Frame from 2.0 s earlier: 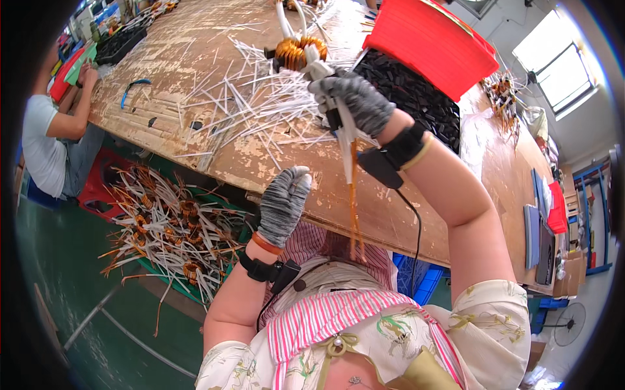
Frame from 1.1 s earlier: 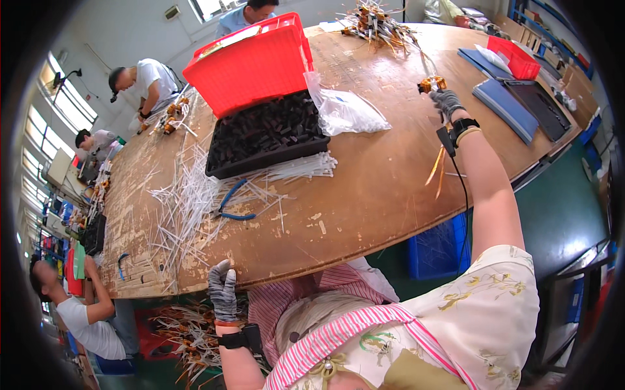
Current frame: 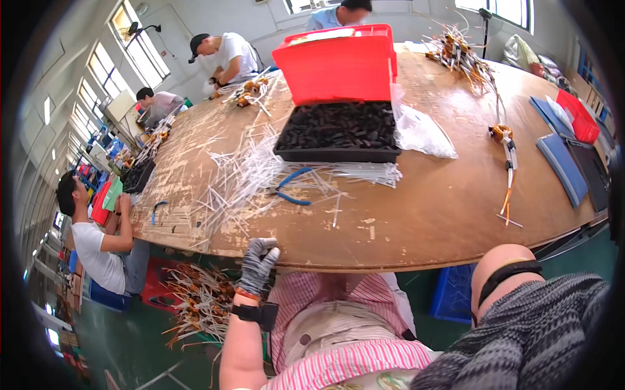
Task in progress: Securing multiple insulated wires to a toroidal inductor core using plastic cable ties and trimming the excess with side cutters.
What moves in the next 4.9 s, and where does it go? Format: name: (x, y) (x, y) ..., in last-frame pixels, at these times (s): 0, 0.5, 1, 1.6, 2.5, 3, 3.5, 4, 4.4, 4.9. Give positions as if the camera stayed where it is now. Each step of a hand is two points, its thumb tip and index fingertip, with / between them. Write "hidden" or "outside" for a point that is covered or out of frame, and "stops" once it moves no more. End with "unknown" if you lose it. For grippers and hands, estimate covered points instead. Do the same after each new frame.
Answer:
copper toroidal inductor with white leads: hidden hidden (212, 288) (212, 288) (212, 288) (228, 283) (202, 286) (150, 316) (180, 288) (212, 255)
left hand: (276, 251)/(273, 243) (266, 272)/(263, 264) (229, 310)/(229, 305) (236, 303)/(236, 298) (234, 310)/(234, 308) (247, 283)/(252, 289) (236, 301)/(235, 297) (197, 328)/(196, 317) (218, 301)/(232, 277) (245, 276)/(258, 265)
right hand: (405, 292)/(365, 265) (268, 341)/(223, 295) (206, 324)/(177, 273) (231, 291)/(221, 243) (325, 219)/(324, 162) (302, 180)/(306, 158) (278, 214)/(282, 207) (239, 281)/(235, 269) (240, 305)/(227, 290) (267, 305)/(253, 289)

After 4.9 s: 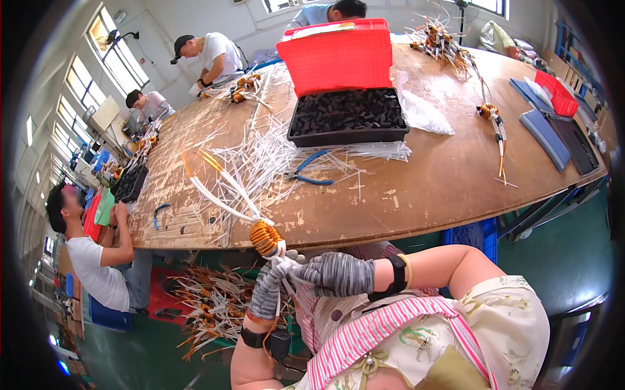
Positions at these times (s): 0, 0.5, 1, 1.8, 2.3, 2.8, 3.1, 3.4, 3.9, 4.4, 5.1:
copper toroidal inductor with white leads: (266, 238) (275, 230) (267, 208) (233, 210) (240, 215) (243, 211) (248, 209) (245, 212) (245, 209) (242, 213) (268, 207)
blue-handled side cutters: (306, 172) (306, 172) (306, 172) (306, 172) (306, 172) (306, 172) (300, 176) (285, 181) (273, 194) (287, 192) (289, 201)
left hand: (283, 263)/(292, 252) (286, 280)/(287, 264) (192, 259)/(183, 241) (253, 225)/(241, 219) (264, 230)/(248, 217) (262, 227)/(246, 217) (265, 224)/(249, 216) (262, 226)/(248, 217) (262, 226)/(248, 214) (254, 229)/(238, 220) (259, 235)/(258, 223)
right hand: (311, 289)/(295, 275) (262, 202)/(258, 187) (269, 167)/(272, 174) (264, 209)/(258, 209) (244, 191)/(241, 189) (307, 184)/(298, 160) (324, 187)/(312, 167) (306, 187)/(292, 172) (288, 200)/(268, 186) (291, 204)/(289, 209) (293, 211)/(285, 216)

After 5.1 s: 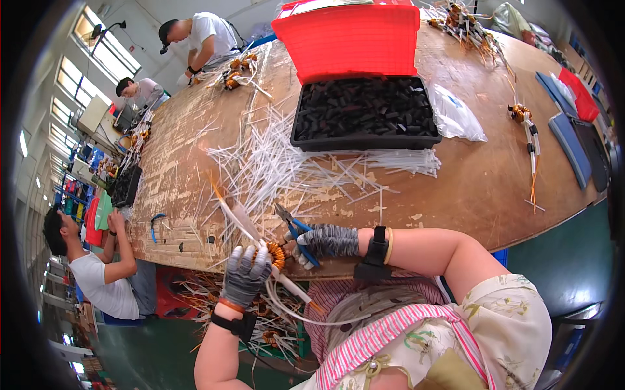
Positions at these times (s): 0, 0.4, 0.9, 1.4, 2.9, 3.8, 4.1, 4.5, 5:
copper toroidal inductor with white leads: (272, 256) (166, 260) (227, 273) (231, 274) (264, 258) (256, 254) (256, 253) stops
blue-handled side cutters: (296, 230) (303, 222) (285, 233) (277, 181) (180, 258) (258, 238) (255, 240) (262, 223) (252, 229)
left hand: (264, 263)/(262, 253) (168, 265)/(156, 258) (230, 276)/(214, 265) (236, 273)/(223, 271) (273, 254)/(259, 253) (267, 252)/(253, 249) (269, 252)/(257, 249) (267, 250)/(252, 247) (268, 246)/(254, 245)
right hand: (302, 239)/(292, 240) (306, 227)/(297, 229) (313, 223)/(294, 225) (320, 172)/(301, 144) (215, 248)/(205, 235) (292, 231)/(269, 214) (283, 236)/(268, 226) (290, 220)/(277, 204) (279, 214)/(270, 207)

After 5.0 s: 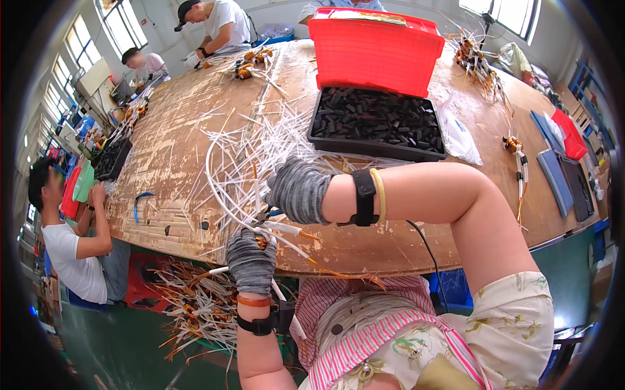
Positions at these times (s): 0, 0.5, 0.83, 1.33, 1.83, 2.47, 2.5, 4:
copper toroidal inductor with white leads: (259, 240) (258, 241) (255, 239) (267, 241) (271, 247) (220, 244) (229, 240) (293, 225)
blue-handled side cutters: (270, 213) (319, 198) (332, 194) stops
left hand: (271, 238)/(255, 236) (270, 239)/(252, 229) (267, 236)/(252, 235) (274, 236)/(259, 229) (286, 268)/(250, 246) (240, 248)/(252, 245) (249, 248)/(261, 244) (345, 220)/(346, 216)
right hand: (291, 204)/(281, 197) (329, 207)/(325, 191) (306, 250)/(286, 214) (239, 194)/(252, 164) (234, 192)/(234, 189) (296, 283)/(287, 265) (307, 280)/(297, 263) (441, 214)/(442, 211)

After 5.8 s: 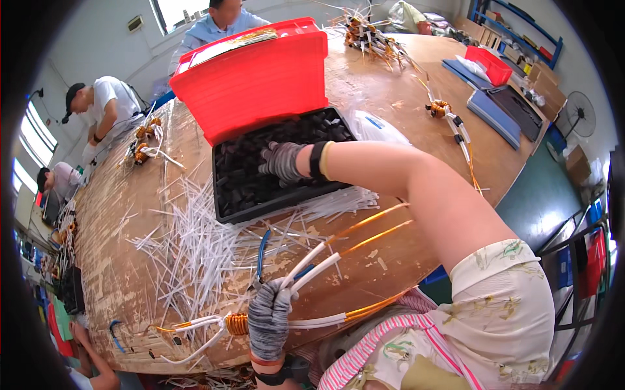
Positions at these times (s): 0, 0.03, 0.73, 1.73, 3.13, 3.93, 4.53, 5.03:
short black sleeve: hidden hidden hidden hidden (404, 204) (390, 210) (325, 233) (294, 259)
short black sleeve: hidden hidden hidden hidden (412, 227) (400, 230) (342, 252) (314, 277)
left hand: (285, 291)/(288, 283) (287, 292)/(290, 283) (283, 288)/(287, 282) (282, 288)/(276, 281) (275, 278)/(278, 282) (279, 279)/(279, 286) (282, 282)/(278, 279) (282, 281)/(275, 275)
right hand: (285, 184)/(260, 168) (287, 184)/(263, 171) (309, 126)/(305, 130) (446, 218)/(432, 216) (418, 192)/(400, 197) (400, 199)/(392, 193) (323, 237)/(319, 233) (291, 271)/(291, 266)

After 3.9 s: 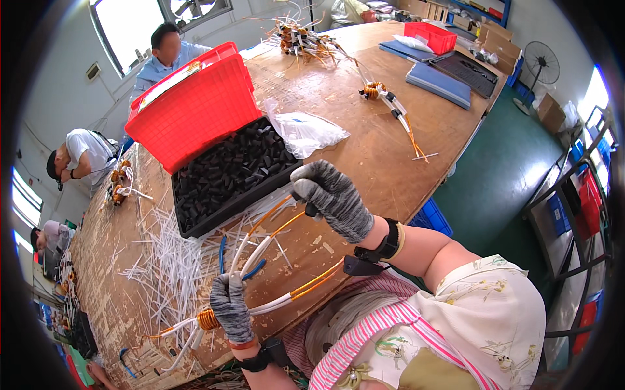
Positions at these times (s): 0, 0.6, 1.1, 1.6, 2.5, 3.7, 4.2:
short black sleeve: (297, 194) (253, 227) (237, 254) (232, 276) (231, 276) (223, 278) (224, 277)
short black sleeve: (311, 210) (272, 241) (257, 267) (259, 278) (277, 260) (320, 193) (317, 193)
left hand: (233, 276)/(237, 283) (240, 279)/(238, 278) (241, 278)/(236, 275) (242, 278)/(224, 261) (236, 278)/(233, 268) (229, 277)/(226, 268) (229, 275)/(227, 269)
right hand: (301, 182)/(297, 179) (251, 230)/(248, 227) (235, 265)/(236, 261) (238, 278)/(239, 273) (259, 254)/(261, 260) (320, 170)/(309, 182) (322, 186)/(314, 188)

